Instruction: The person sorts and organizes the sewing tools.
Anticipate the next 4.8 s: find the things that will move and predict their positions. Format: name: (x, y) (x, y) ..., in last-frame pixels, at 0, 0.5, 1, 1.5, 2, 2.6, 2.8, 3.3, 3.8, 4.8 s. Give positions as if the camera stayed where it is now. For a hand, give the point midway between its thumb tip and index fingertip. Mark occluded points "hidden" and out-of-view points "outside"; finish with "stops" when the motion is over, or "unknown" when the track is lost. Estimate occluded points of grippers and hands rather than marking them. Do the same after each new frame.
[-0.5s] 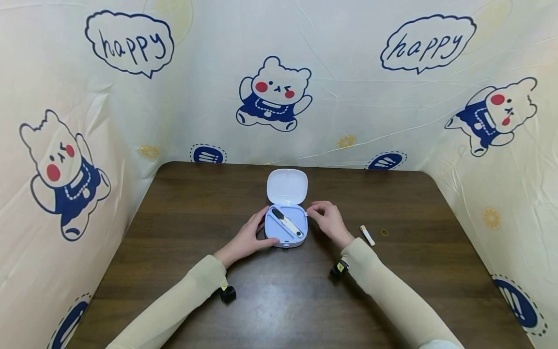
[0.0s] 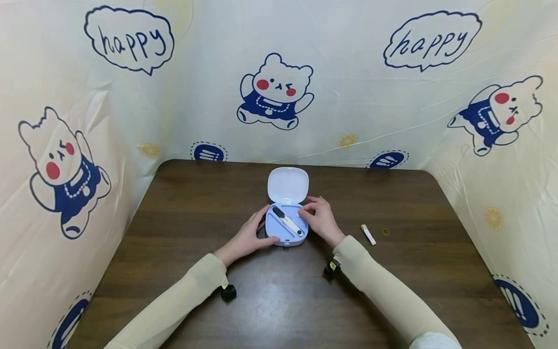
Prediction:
right hand: (292, 212) (289, 215) (295, 210) (310, 211) (324, 215) (342, 221) (348, 223) (358, 231) (363, 239) (364, 244)

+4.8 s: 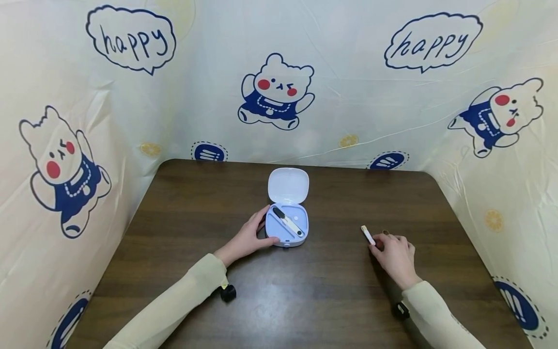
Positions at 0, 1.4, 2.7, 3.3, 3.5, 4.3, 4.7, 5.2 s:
small white needle tube: (368, 236) (351, 229) (314, 223) (296, 222) (288, 225) (281, 226) stops
right hand: (365, 245) (350, 234) (312, 227) (294, 227) (287, 229) (278, 233) stops

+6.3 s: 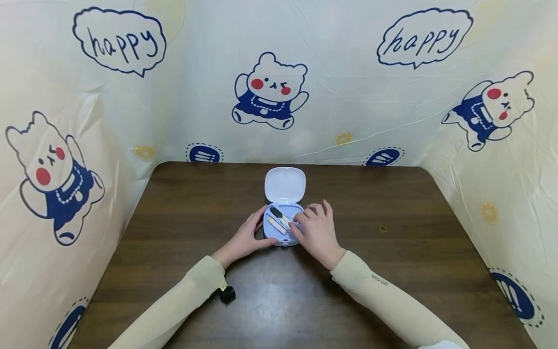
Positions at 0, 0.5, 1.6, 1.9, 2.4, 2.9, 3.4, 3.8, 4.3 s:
right hand: (285, 225) (309, 224) (355, 225) (365, 225) (377, 229) (375, 229) (373, 229) stops

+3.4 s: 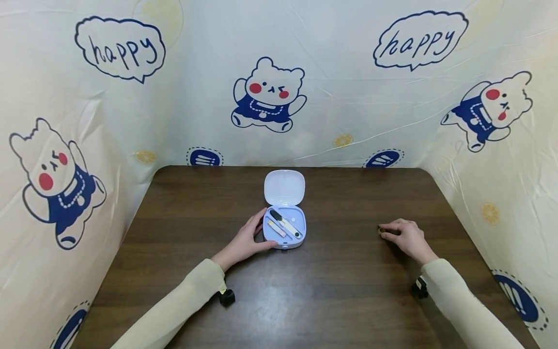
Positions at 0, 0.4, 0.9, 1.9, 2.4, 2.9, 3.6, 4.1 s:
gold thimble ring: (380, 230) (381, 230) (378, 227) (355, 226) (343, 224) (331, 224) (313, 225) (302, 225)
right hand: (373, 230) (374, 230) (370, 228) (349, 228) (336, 227) (324, 227) (306, 226) (294, 227)

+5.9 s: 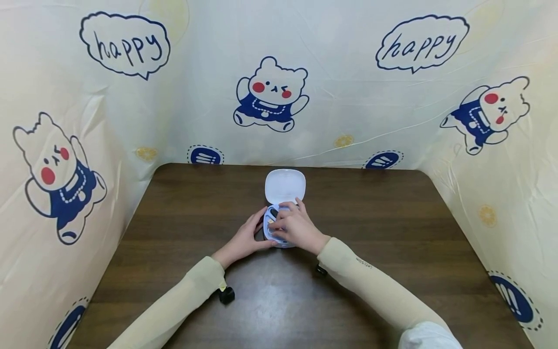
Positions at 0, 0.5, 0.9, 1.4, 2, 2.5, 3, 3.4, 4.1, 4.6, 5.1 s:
right hand: (262, 232) (262, 231) (265, 227) (281, 201) (295, 170) (290, 167) (287, 168) (287, 170) (287, 176) (287, 180) (288, 186)

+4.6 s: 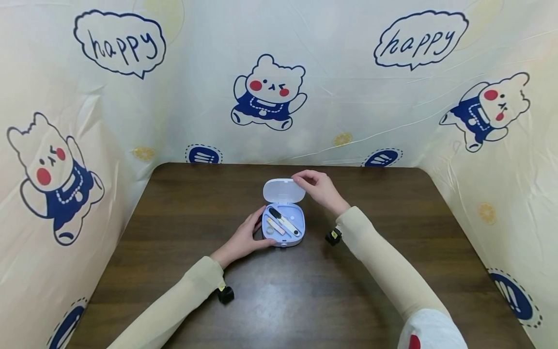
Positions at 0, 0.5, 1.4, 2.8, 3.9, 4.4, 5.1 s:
white hinged lid of the sewing case: (284, 191) (284, 193) (283, 195) (283, 204) (283, 211) (283, 215) (283, 219)
right hand: (285, 179) (286, 185) (286, 191) (286, 205) (285, 216) (284, 223) (282, 230)

